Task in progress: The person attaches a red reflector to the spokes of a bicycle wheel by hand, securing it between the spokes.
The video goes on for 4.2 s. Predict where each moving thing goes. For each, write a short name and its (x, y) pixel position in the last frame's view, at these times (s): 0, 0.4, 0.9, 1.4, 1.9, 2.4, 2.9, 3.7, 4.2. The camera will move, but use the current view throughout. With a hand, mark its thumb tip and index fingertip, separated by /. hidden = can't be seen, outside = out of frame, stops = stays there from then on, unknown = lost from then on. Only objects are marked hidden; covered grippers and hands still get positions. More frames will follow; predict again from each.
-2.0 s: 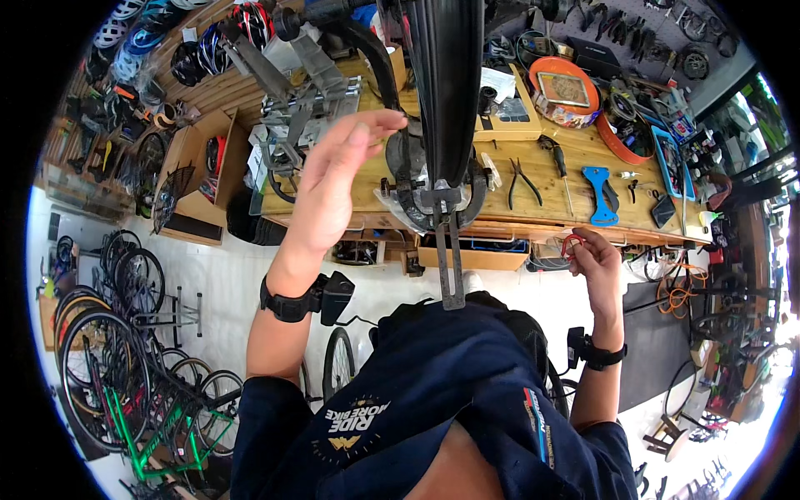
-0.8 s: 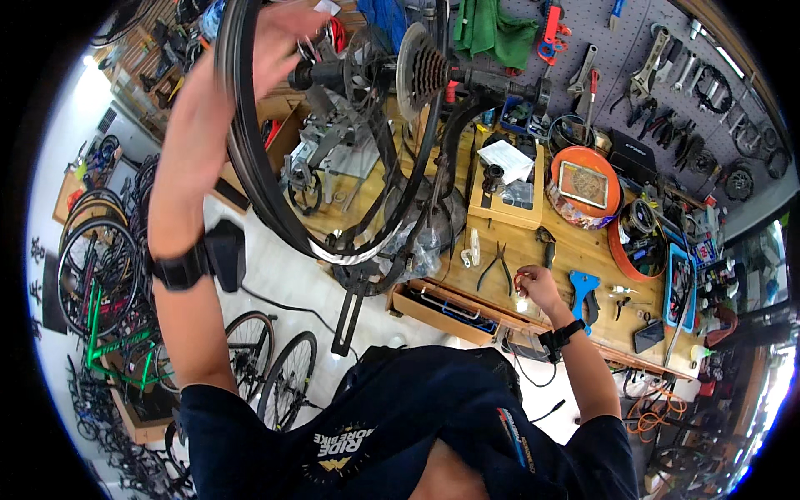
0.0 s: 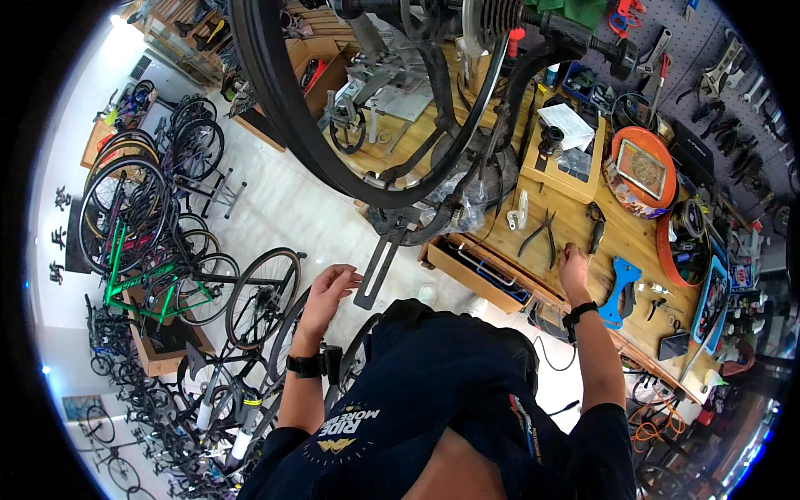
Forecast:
red spoke wrench: (561, 245) (559, 238) (485, 250) (475, 244) (470, 246) hidden hidden hidden hidden
left hand: (347, 273)/(355, 270) (335, 237)/(342, 234) (371, 175)/(382, 159) (387, 187)/(394, 170) (388, 186)/(397, 170) (384, 188)/(388, 168) (426, 281)/(447, 217) (438, 244)/(458, 208) (435, 246)/(458, 210)
right hand: (565, 254)/(568, 247) (567, 231)/(563, 234) (495, 224)/(484, 229) (478, 208)/(476, 222) (474, 210)/(473, 218) (483, 200)/(480, 230) (486, 201)/(481, 223) (477, 207)/(476, 223) (482, 200)/(469, 224)

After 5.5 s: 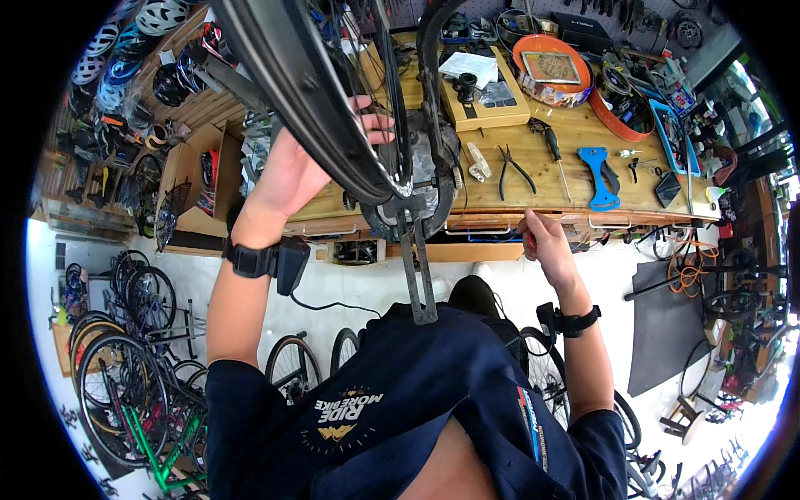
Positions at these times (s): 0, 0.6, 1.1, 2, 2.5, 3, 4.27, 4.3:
black bicycle wheel: (328, 81) (286, 91) (319, 78) (296, 84) (309, 77) (288, 95) (256, 135) (255, 136)
red spoke wrench: hidden hidden hidden hidden hidden (534, 263) (405, 158) (403, 158)
left hand: (297, 90)/(375, 97) (313, 114)/(344, 108) (110, 122)/(215, 1) (328, 98)/(374, 93) (195, 18)/outside (345, 116)/(385, 123) (380, 130)/(389, 122) (379, 130)/(389, 122)
right hand: (530, 211)/(522, 232) (541, 233)/(534, 252) (542, 241)/(534, 259) (544, 247)/(535, 265) (537, 249)/(530, 267) (539, 249)/(533, 253) (405, 146)/(400, 150) (405, 147)/(401, 151)

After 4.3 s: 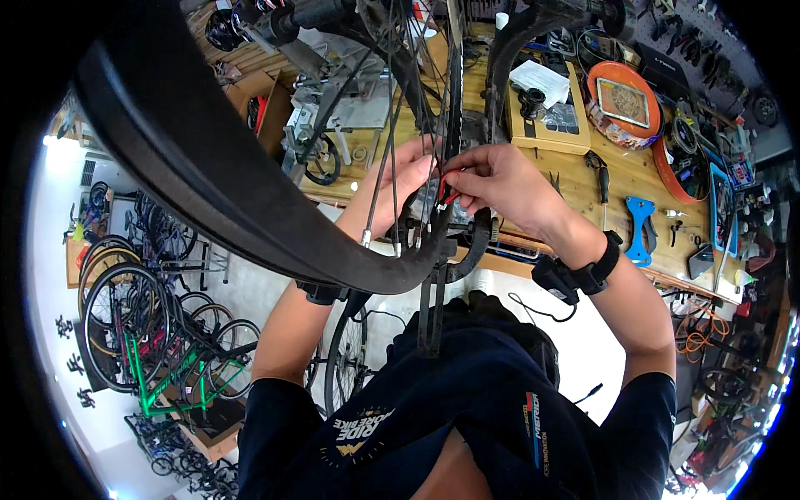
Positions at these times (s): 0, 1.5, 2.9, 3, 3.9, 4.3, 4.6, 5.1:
black bicycle wheel: (294, 137) (348, 102) (346, 105) (341, 104) (330, 101) (338, 101) (350, 98) (331, 98)
red spoke wrench: (446, 189) (411, 190) hidden hidden (434, 184) (452, 151) (466, 128) (456, 190)
left hand: (427, 157)/(441, 142) (394, 138)/(417, 148) (441, 177)/(445, 151) (444, 175)/(448, 141) (433, 168)/(448, 153) (429, 175)/(446, 148) (432, 177)/(442, 135) (400, 111)/(433, 120)
right hand: (450, 179)/(446, 178) (385, 196)/(412, 200) (425, 194)/(424, 179) (430, 184)/(427, 168) (437, 176)/(431, 151) (433, 172)/(434, 152) (467, 131)/(477, 126) (449, 189)/(445, 179)

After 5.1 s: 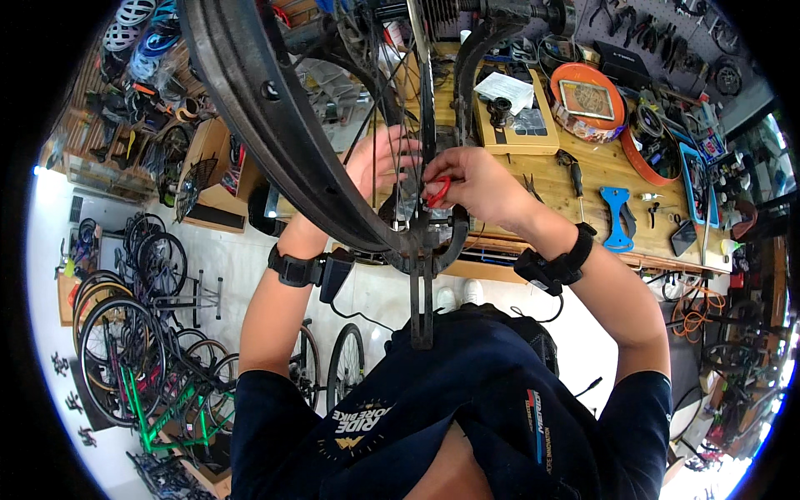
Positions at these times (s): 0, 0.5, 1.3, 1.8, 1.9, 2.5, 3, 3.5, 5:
black bicycle wheel: (319, 115) (326, 124) (332, 113) (324, 115) (326, 114) (328, 116) (321, 121) (319, 112) (338, 120)
red spoke wrench: (436, 191) (430, 190) (420, 184) (417, 189) (418, 189) (415, 202) (423, 205) (424, 193) (416, 183)
left hand: (381, 122)/(410, 130) (396, 140)/(408, 132) (394, 130)/(411, 132) (390, 135)/(412, 132) (390, 135)/(415, 132) (392, 138)/(413, 136) (389, 137)/(410, 136) (382, 134)/(404, 135) (397, 137)/(411, 135)
right hand: (430, 190)/(426, 182) (423, 194)/(412, 187) (407, 195)/(404, 197) (406, 200)/(414, 192) (401, 204)/(411, 193) (409, 180)/(402, 194) (419, 177)/(411, 191) (424, 173)/(405, 177) (405, 189)/(403, 185)

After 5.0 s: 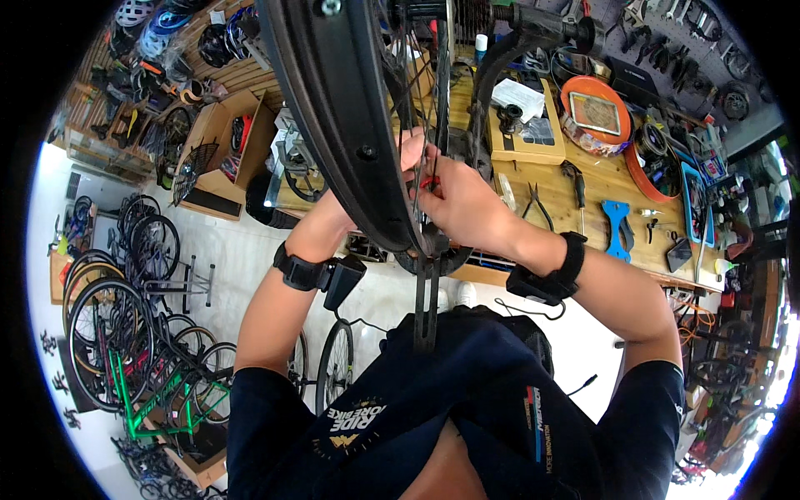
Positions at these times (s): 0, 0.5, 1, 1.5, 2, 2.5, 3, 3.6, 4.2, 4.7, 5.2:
black bicycle wheel: (356, 115) (350, 119) (347, 112) (349, 115) (341, 115) (338, 115) (347, 113) (347, 113) (342, 116) (384, 123) (358, 119)
red spoke wrench: (430, 185) (410, 170) (429, 198) (413, 163) (420, 196) (426, 197) (407, 188) (433, 183) (432, 181) (459, 161) (487, 141)
left hand: (418, 137)/(427, 137) (381, 95)/(395, 58) (409, 132)/(429, 136) (383, 102)/(388, 46) (403, 111)/(428, 135) (403, 123)/(422, 137) (389, 88)/(414, 101) (418, 150)/(429, 129) (413, 152)/(425, 130) (417, 156)/(428, 136) (396, 131)/(406, 124)
right hand: (419, 190)/(417, 186) (421, 129)/(373, 171) (439, 203)/(404, 189) (453, 135)/(389, 156) (396, 194)/(409, 209) (407, 201)/(414, 205) (376, 153)/(399, 193) (415, 194)/(433, 194) (410, 193)/(427, 194) (438, 199)/(448, 192) (488, 141)/(495, 141)

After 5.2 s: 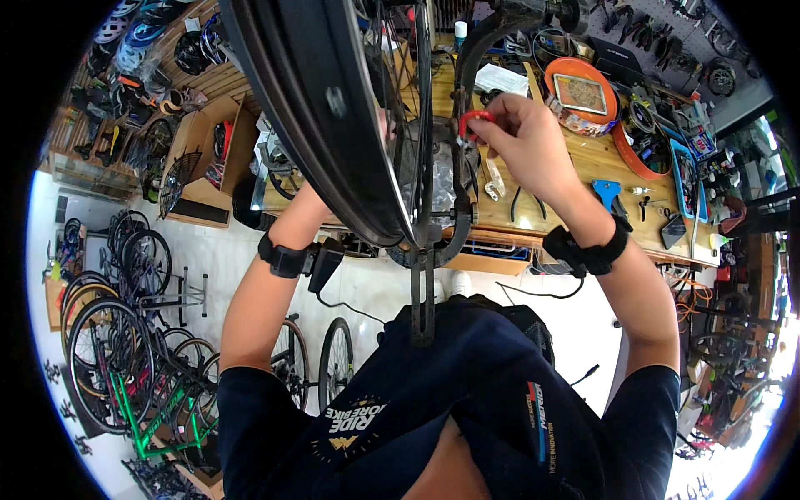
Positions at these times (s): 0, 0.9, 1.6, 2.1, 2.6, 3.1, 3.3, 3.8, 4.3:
black bicycle wheel: (338, 112) (323, 109) (310, 105) (292, 114) (306, 115) (297, 119) (292, 122) (296, 116) (297, 108)
red spoke wrench: (472, 125) (485, 172) (490, 177) (483, 181) (477, 182) (485, 183) (483, 183) (466, 188) (434, 187)
left hand: (378, 121)/(388, 114) (398, 117)/(406, 105) (266, 33)/(397, 72) (386, 115)/(415, 127) (245, 38)/(400, 70) (332, 80)/(405, 116) (353, 96)/(408, 122) (373, 103)/(411, 121) (401, 149)/(404, 119)
right hand: (474, 125)/(480, 124) (487, 172)/(489, 170) (492, 178)/(495, 176) (489, 179)/(488, 174) (486, 182)/(480, 174) (492, 183)/(486, 175) (493, 184)/(486, 175) (472, 186)/(465, 176) (434, 190)/(425, 179)

